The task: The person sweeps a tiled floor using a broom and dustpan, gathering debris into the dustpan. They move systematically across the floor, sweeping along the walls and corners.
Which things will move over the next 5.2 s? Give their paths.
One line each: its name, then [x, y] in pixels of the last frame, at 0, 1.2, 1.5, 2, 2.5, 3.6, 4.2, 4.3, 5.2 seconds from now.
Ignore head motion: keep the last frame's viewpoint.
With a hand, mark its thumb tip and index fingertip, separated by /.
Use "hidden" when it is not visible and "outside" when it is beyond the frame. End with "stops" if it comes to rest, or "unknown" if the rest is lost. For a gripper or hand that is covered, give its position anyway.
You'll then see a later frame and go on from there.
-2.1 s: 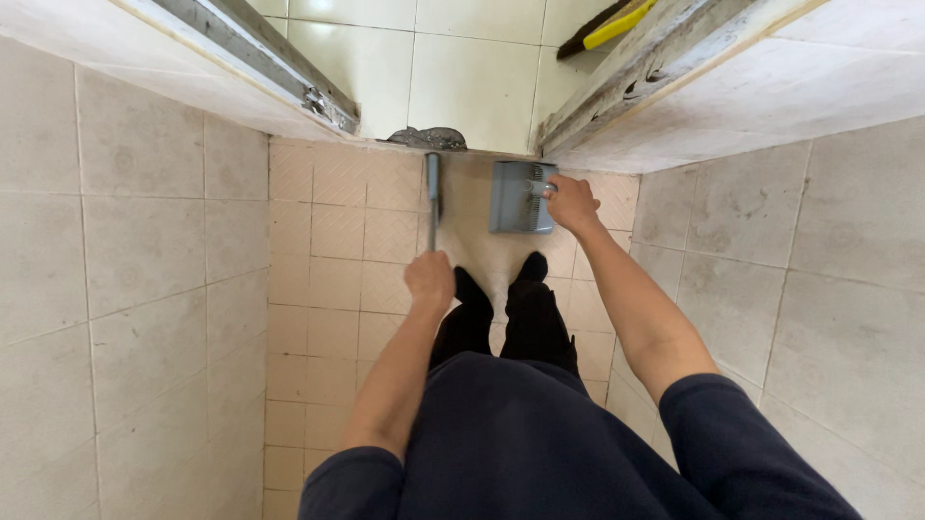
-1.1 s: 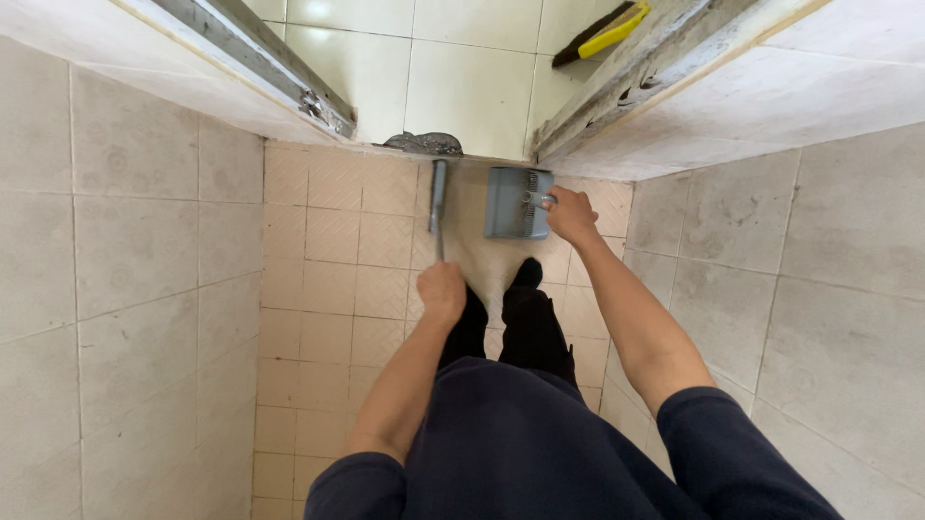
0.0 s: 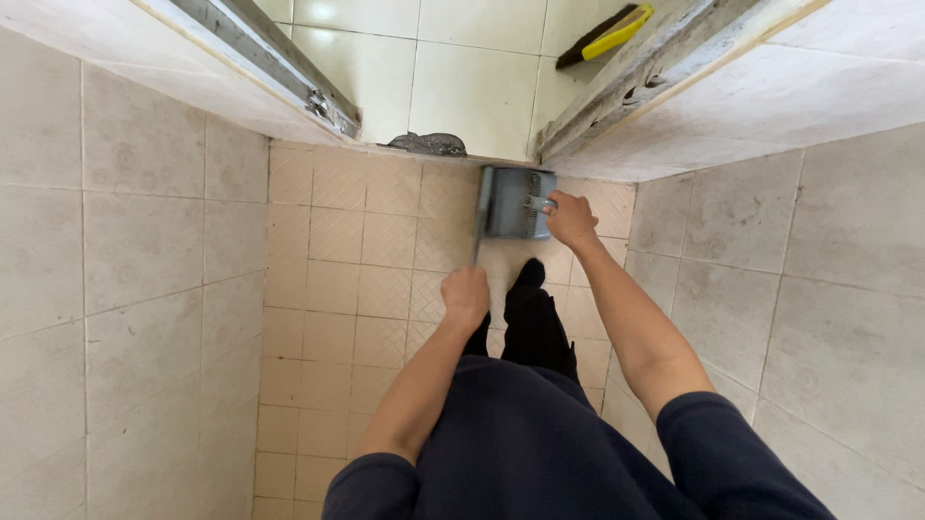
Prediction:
grey-blue broom: [483, 207] [513, 200] [597, 213] [520, 210] [582, 214] [599, 221] [576, 221] [579, 216] [569, 203]
grey-blue long-handled dustpan: [522, 202] [592, 201] [602, 203] [601, 208] [603, 207] [615, 217] [655, 242] [654, 237] [668, 205]
left hand: [474, 282]/[473, 286] [493, 275]/[492, 281] [551, 285]/[549, 289] [505, 280]/[503, 283] [553, 288]/[552, 292] [529, 295]/[525, 297] [494, 252]/[488, 249] [495, 251]/[489, 250] [548, 270]/[545, 276]
right hand: [547, 209]/[546, 200] [615, 199]/[609, 192] [618, 202]/[614, 198] [624, 204]/[619, 201] [626, 202]/[622, 198] [647, 232]/[641, 225] [685, 259]/[682, 251] [683, 252]/[681, 242] [685, 210]/[679, 203]

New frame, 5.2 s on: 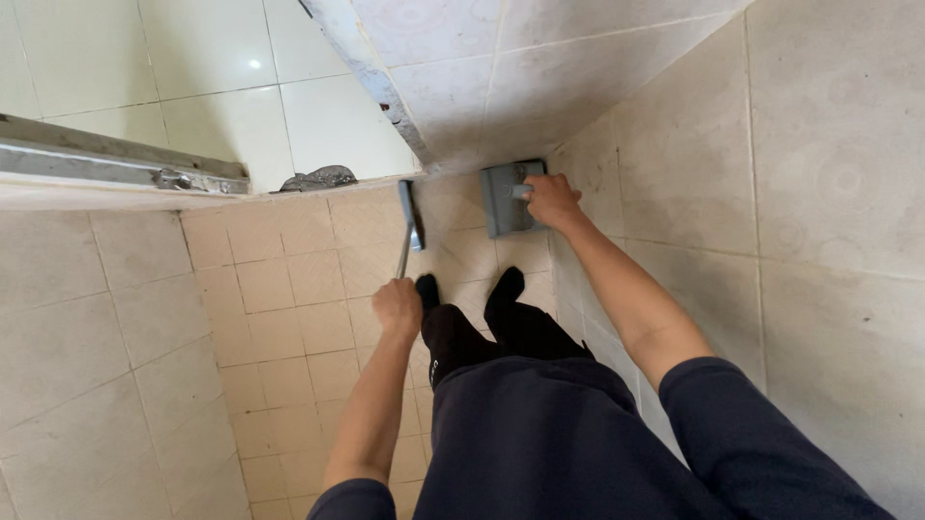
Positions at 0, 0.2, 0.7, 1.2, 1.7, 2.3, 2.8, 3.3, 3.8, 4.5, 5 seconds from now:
grey-blue broom: [410, 221] [472, 217] [435, 225] [511, 219] [451, 218] [474, 217] [504, 209] [516, 190] [532, 172] [536, 224] [534, 241]
grey-blue long-handled dustpan: [513, 196] [514, 199] [515, 203] [516, 202] [517, 204] [515, 257] [539, 288] [541, 277] stops
left hand: [405, 291]/[407, 296] [459, 293]/[460, 298] [405, 298]/[404, 305] [473, 297]/[472, 300] [375, 276]/[374, 281] [379, 217]/[377, 219] [425, 198]/[424, 200] [446, 173]/[442, 175] [457, 197]/[462, 190] [452, 196]/[446, 196] [461, 255]/[459, 255]
right hand: [529, 198]/[525, 191] [530, 198]/[526, 192] [529, 205]/[525, 200] [530, 210]/[526, 210] [535, 240]/[532, 232] [530, 305]/[532, 298] [556, 320]/[558, 316] [567, 308]/[572, 305] [567, 299]/[576, 297] [547, 296]/[552, 293] [545, 301]/[552, 298]

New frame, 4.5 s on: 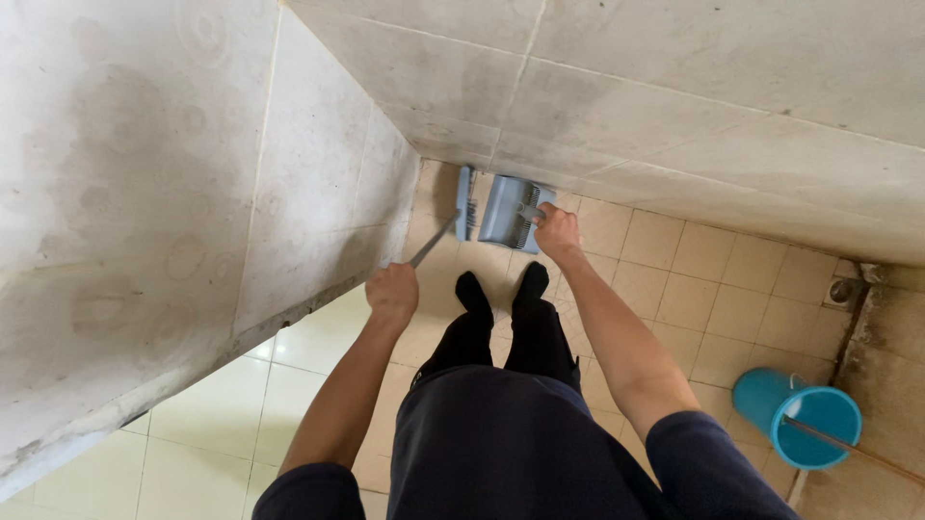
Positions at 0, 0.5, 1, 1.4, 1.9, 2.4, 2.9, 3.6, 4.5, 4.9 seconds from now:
grey-blue broom: [461, 208] [478, 213] [438, 205] [456, 206] [464, 209] [488, 214] [467, 216] [511, 217] [545, 234] [573, 242]
grey-blue long-handled dustpan: [516, 214] [518, 215] [516, 216] [519, 214] [519, 215] [522, 217] [528, 220] [577, 225] [588, 234] [600, 239]
left hand: [403, 278]/[403, 282] [464, 288]/[464, 289] [404, 282]/[405, 286] [474, 285]/[472, 283] [405, 278]/[405, 282] [485, 295]/[482, 290] [410, 291]/[410, 293] [519, 297]/[517, 296] [555, 314]/[553, 310] [523, 318]/[521, 319]
right hand: [538, 219]/[538, 212] [541, 225]/[542, 216] [549, 226]/[550, 219] [552, 230]/[551, 224] [547, 228]/[547, 221] [542, 226]/[542, 219] [581, 231]/[578, 224] [610, 226]/[610, 214] [624, 237]/[622, 228] [648, 247]/[645, 238]

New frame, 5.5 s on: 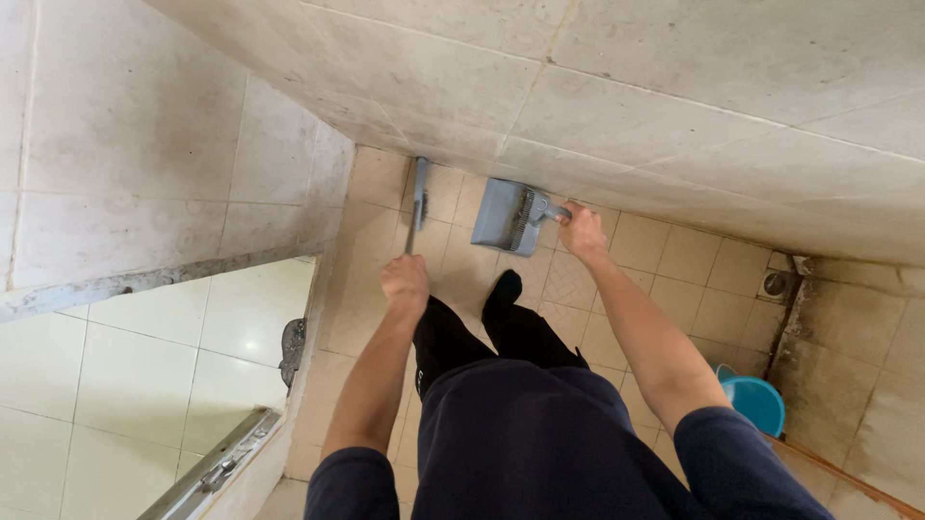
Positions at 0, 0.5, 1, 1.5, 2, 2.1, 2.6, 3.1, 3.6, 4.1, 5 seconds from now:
grey-blue broom: [419, 199] [491, 221] [472, 217] [494, 226] [447, 210] [468, 212] [529, 234] [476, 229] [526, 261] [510, 258] [634, 269]
grey-blue long-handled dustpan: [512, 217] [520, 221] [517, 222] [541, 228] [554, 229] [556, 229] [559, 234] [552, 240] [559, 257] [607, 268] [638, 260]
left hand: [412, 279]/[411, 274] [429, 284]/[430, 285] [460, 295]/[462, 294] [417, 312]/[412, 305] [426, 285]/[426, 288] [451, 292]/[450, 294] [449, 303]/[450, 301] [472, 314]/[472, 316] [462, 346]/[464, 344] [452, 338]/[450, 339] [574, 338]/[571, 338]
right hand: [561, 217]/[559, 211] [551, 216]/[553, 202] [550, 232]/[551, 221] [583, 239]/[580, 229] [595, 233]/[590, 227] [590, 234]/[589, 223] [582, 243]/[582, 232] [581, 268]/[582, 256] [610, 279]/[610, 271] [659, 275]/[659, 265] [677, 259]/[675, 252]

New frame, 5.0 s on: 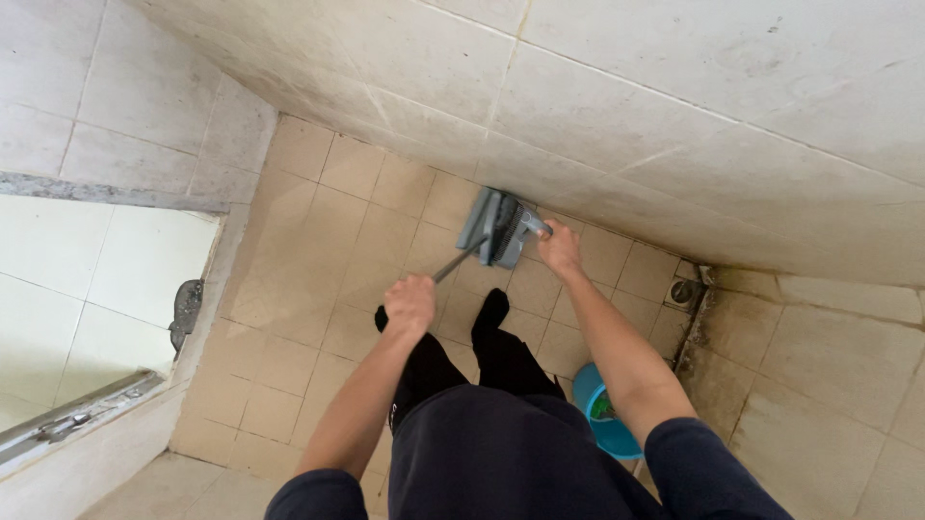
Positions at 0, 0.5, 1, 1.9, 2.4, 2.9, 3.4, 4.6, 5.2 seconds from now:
grey-blue broom: [488, 231] [414, 207] [484, 235] [497, 228] [416, 202] [499, 235] [488, 237] [585, 258] [528, 240]
grey-blue long-handled dustpan: [506, 230] [498, 229] [507, 233] [528, 233] [524, 231] [525, 234] [534, 243] [611, 259] [612, 261]
left hand: [423, 294]/[422, 294] [427, 285]/[425, 287] [421, 309]/[420, 307] [472, 312]/[470, 312] [394, 286]/[390, 291] [479, 308]/[475, 313] [429, 319]/[429, 316] [536, 344]/[532, 345] [522, 318]/[517, 318]
right hand: [541, 230]/[542, 225] [539, 237]/[541, 229] [562, 240]/[562, 234] [573, 232]/[573, 226] [562, 240]/[563, 230] [549, 248]/[550, 242] [592, 264]/[595, 254] [637, 251]/[637, 244] [653, 263]/[650, 257]

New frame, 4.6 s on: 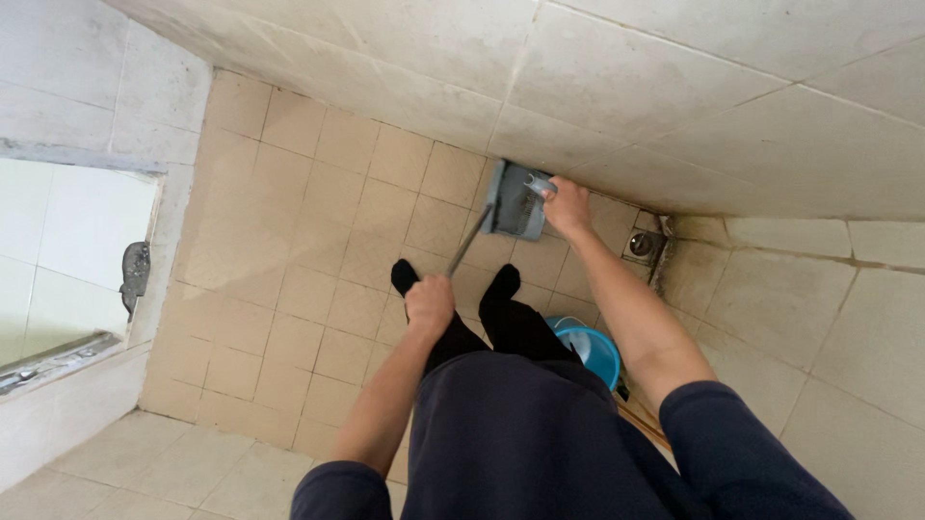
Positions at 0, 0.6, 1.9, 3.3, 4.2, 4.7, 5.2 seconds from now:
grey-blue broom: [493, 201] [432, 184] [521, 201] [617, 241] [589, 219] [623, 247] [521, 280]
grey-blue long-handled dustpan: [520, 201] [528, 205] [562, 207] [627, 236] [650, 236] [645, 248] [577, 269]
left hand: [442, 291]/[440, 293] [428, 265]/[425, 266] [493, 294]/[489, 294] [548, 313]/[542, 314] [578, 312]/[572, 312] [573, 316]/[566, 317] [465, 384]/[462, 379]
right hand: [544, 191]/[547, 183] [568, 204]/[568, 199] [591, 209]/[592, 200] [659, 239]/[659, 231] [682, 246]/[681, 238] [669, 254]/[667, 247] [623, 260]/[621, 253]

